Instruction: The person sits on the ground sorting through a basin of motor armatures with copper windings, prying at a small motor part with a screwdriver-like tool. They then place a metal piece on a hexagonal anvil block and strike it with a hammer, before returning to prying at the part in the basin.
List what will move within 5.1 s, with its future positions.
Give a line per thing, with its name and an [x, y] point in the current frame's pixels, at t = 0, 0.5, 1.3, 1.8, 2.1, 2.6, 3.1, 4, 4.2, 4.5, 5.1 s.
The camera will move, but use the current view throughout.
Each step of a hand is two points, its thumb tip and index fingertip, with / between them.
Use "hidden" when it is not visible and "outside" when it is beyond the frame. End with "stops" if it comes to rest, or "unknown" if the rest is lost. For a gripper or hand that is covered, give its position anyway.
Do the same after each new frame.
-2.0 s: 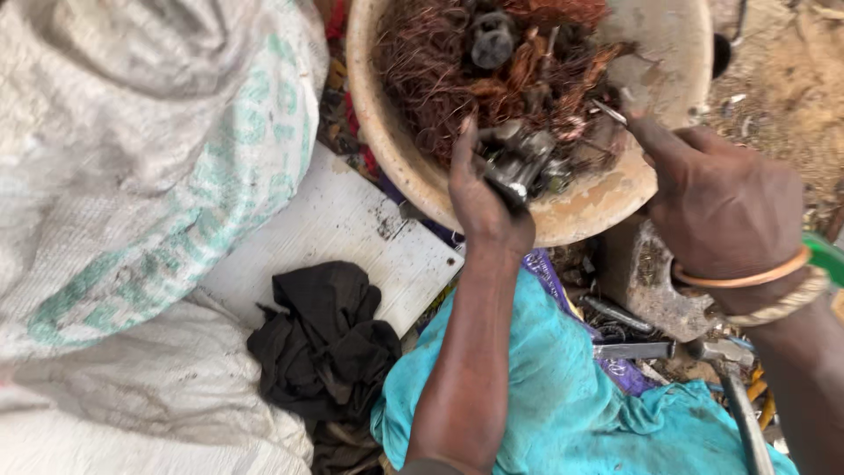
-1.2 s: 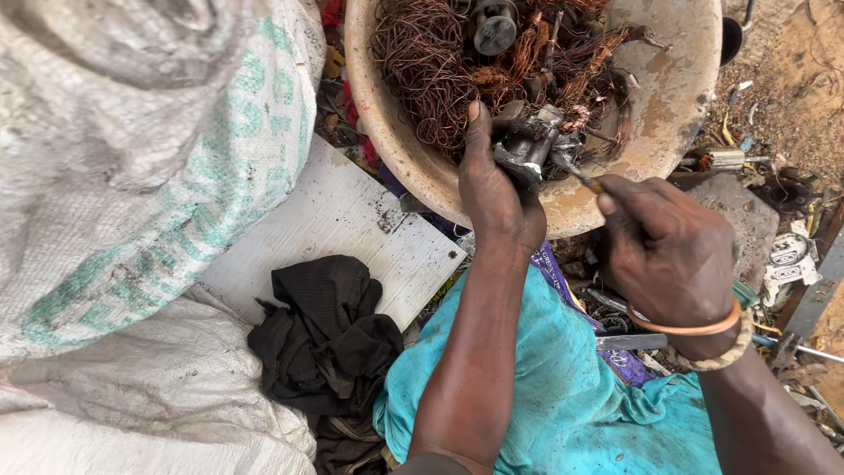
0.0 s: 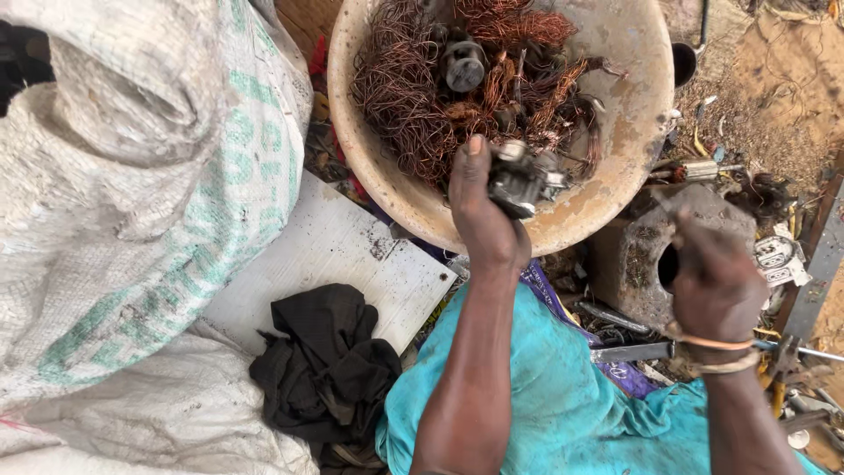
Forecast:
small metal motor part: [518, 178] [606, 247] [800, 444] [615, 322] [637, 332] [685, 356] [699, 379] [663, 345] [663, 343] [647, 341] [635, 322]
green-handled screwdriver: [688, 231] [688, 292] [688, 292] [688, 292] [665, 278] outside outside [840, 470] outside [780, 365] [789, 411]
left hand: [470, 146]/[493, 153] [574, 194]/[599, 201] [842, 426]/[797, 402] [595, 276]/[614, 289] [622, 287]/[633, 299] [677, 316]/[676, 323] [714, 340]/[688, 335] [649, 294]/[651, 310] [644, 306]/[652, 312] [616, 286]/[637, 306] [601, 255]/[630, 278]
right hand: [695, 235]/[685, 212] [667, 344]/[669, 332] [835, 426]/outside [650, 320]/[673, 291] [648, 277]/[654, 257] [792, 436]/[784, 399] [839, 472]/[781, 389] [781, 443]/[766, 398] [779, 434]/[769, 387] [750, 336]/[749, 317] [760, 392]/[766, 379]

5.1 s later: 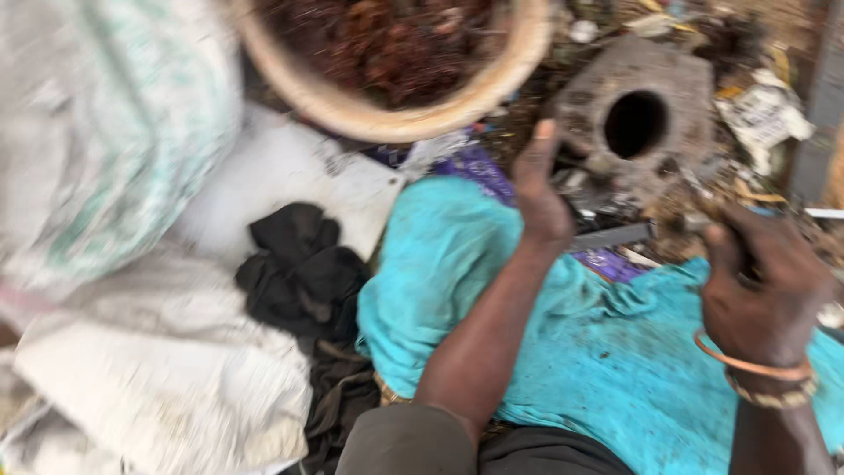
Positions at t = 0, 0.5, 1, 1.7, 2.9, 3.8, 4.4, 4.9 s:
small metal motor part: [584, 191] [633, 172] [655, 194] [686, 200] [615, 207] [645, 236] [653, 228] [638, 234]
green-handled screwdriver: [752, 251] [514, 267] [343, 149] [363, 179] [778, 315] [747, 336] [751, 328] [774, 324]
left hand: [538, 128]/[575, 148] [587, 124]/[625, 148] [626, 125]/[662, 155] [666, 144]/[689, 176] [578, 148]/[614, 173] [613, 180]/[631, 197] [616, 197]/[631, 209] [595, 184]/[625, 211]
right hand: [723, 239]/[727, 224] [503, 265]/[463, 229] [321, 138]/[298, 120] [349, 181]/[344, 175] [741, 283]/[762, 249] [701, 289]/[721, 263] [696, 281]/[716, 248] [718, 304]/[706, 260]

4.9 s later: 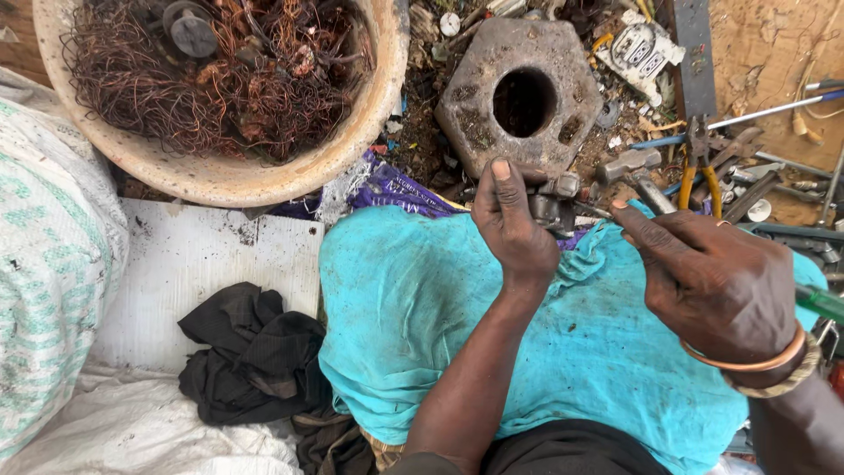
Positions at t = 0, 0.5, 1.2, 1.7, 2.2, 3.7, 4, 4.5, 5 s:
small metal motor part: [554, 205] [552, 204] [555, 211] [566, 221] [559, 218] [538, 207] [522, 199] [501, 181] [527, 210]
green-handled screwdriver: [699, 253] [708, 244] [659, 245] [678, 255] [687, 241] [680, 109] stops
left hand: [495, 170]/[536, 184] [492, 164]/[533, 178] [493, 185]/[532, 188] [529, 167]/[560, 194] [529, 167]/[552, 193] [526, 156]/[529, 174] [512, 150]/[521, 157] [495, 149]/[482, 159] [515, 160]/[527, 169]
right hand: [647, 247]/[620, 211] [654, 231]/[655, 207] [588, 223]/[601, 213] [628, 213]/[646, 211] [603, 224]/[601, 209] [624, 229]/[595, 199] [620, 239]/[590, 204] [619, 281]/[593, 241] [600, 247]/[593, 210]

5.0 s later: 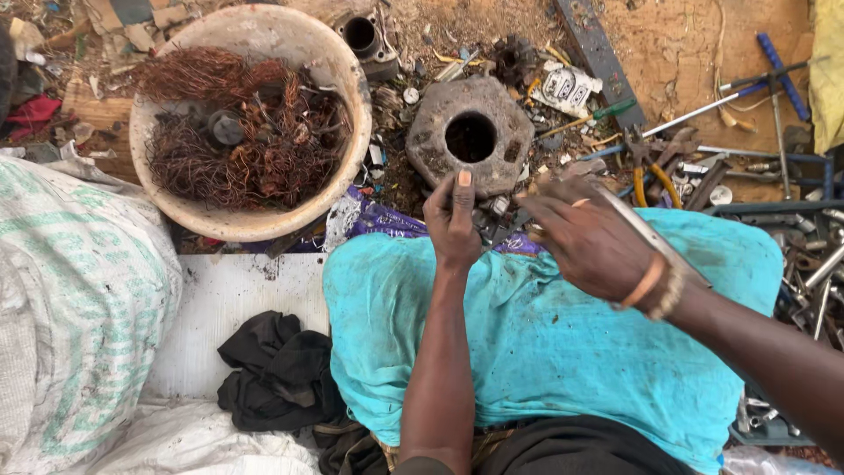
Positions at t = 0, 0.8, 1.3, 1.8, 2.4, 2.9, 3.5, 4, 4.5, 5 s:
small metal motor part: [485, 218] [480, 209] [465, 198] [467, 202] [469, 207] [475, 207] [470, 209] [450, 198] [456, 200] [439, 202]
left hand: [465, 178]/[480, 186] [458, 174]/[468, 188] [444, 169]/[451, 178] [453, 160]/[461, 166] [438, 164]/[452, 183] [438, 168]/[445, 179] [440, 159]/[449, 178] [407, 171]/[421, 183] [423, 170]/[430, 187] [389, 174]/[427, 185]
right hand: [551, 237]/[535, 207] [560, 221]/[545, 204] [587, 274]/[556, 272] [556, 110]/[549, 104] [527, 203]/[496, 182] [533, 223]/[512, 216] [465, 110]/[466, 99] [483, 205]/[480, 204] [506, 198]/[490, 197] [525, 218]/[506, 209]

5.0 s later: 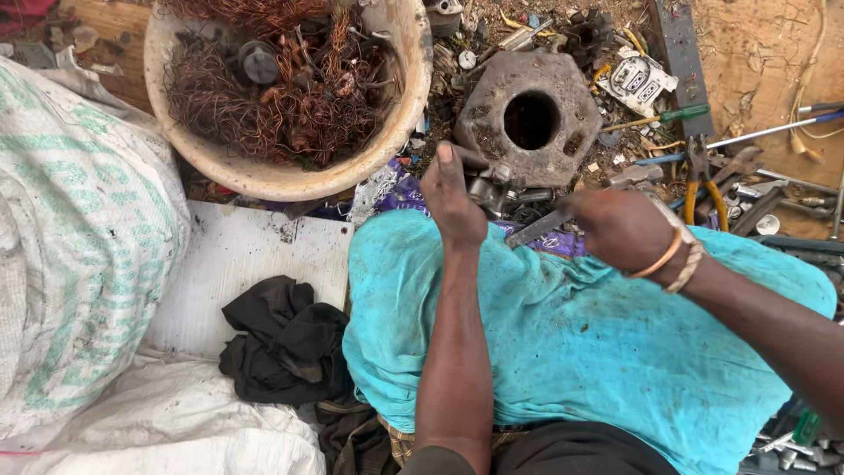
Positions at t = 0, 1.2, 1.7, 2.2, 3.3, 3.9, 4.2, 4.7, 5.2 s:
small metal motor part: [493, 190] [506, 189] [495, 192] [500, 214] [509, 194] [521, 170] [516, 194] [487, 207] [485, 184]
left hand: [446, 151]/[481, 168] [458, 171]/[479, 168] [445, 184]/[478, 173] [437, 160]/[501, 192] [451, 151]/[502, 167] [508, 152]/[510, 142] [481, 148]/[501, 146] [464, 162]/[482, 159] [458, 153]/[474, 143]
right hand: [576, 220]/[557, 207] [535, 198]/[541, 159] [517, 211]/[525, 168] [541, 246]/[532, 221] [542, 194]/[549, 178] [436, 251]/[422, 193] [310, 361]/[295, 350] [423, 295]/[411, 272] [624, 153]/[609, 122]

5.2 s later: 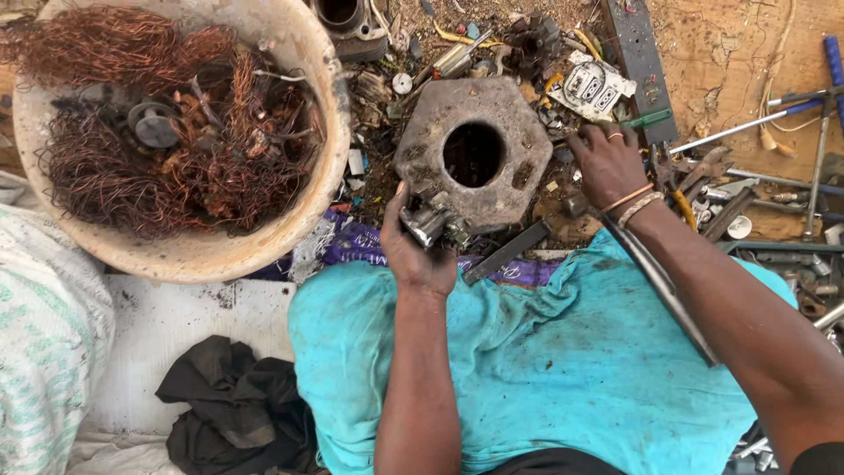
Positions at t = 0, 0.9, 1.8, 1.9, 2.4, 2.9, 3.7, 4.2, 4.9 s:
small metal motor part: [433, 222] [437, 214] [448, 208] [447, 208] [448, 212] [447, 216] [443, 231] [456, 247] [467, 241]
green-handled screwdriver: [615, 128] [534, 279] [532, 248] [532, 248] [532, 248] [527, 240] [543, 267] [596, 211] [600, 223]
left hand: [399, 192]/[416, 177] [398, 188]/[413, 184] [403, 192]/[425, 202] [406, 194]/[425, 203] [417, 200]/[424, 203] [432, 203]/[424, 210] [402, 214]/[411, 221] [434, 221]/[434, 231] [441, 219]/[442, 230]
right hand: [588, 158]/[568, 127] [495, 260]/[478, 227] [504, 239]/[486, 210] [501, 240]/[488, 209] [503, 239]/[492, 214] [506, 239]/[494, 215] [514, 258]/[504, 229] [569, 259]/[532, 220] [534, 241]/[518, 206]

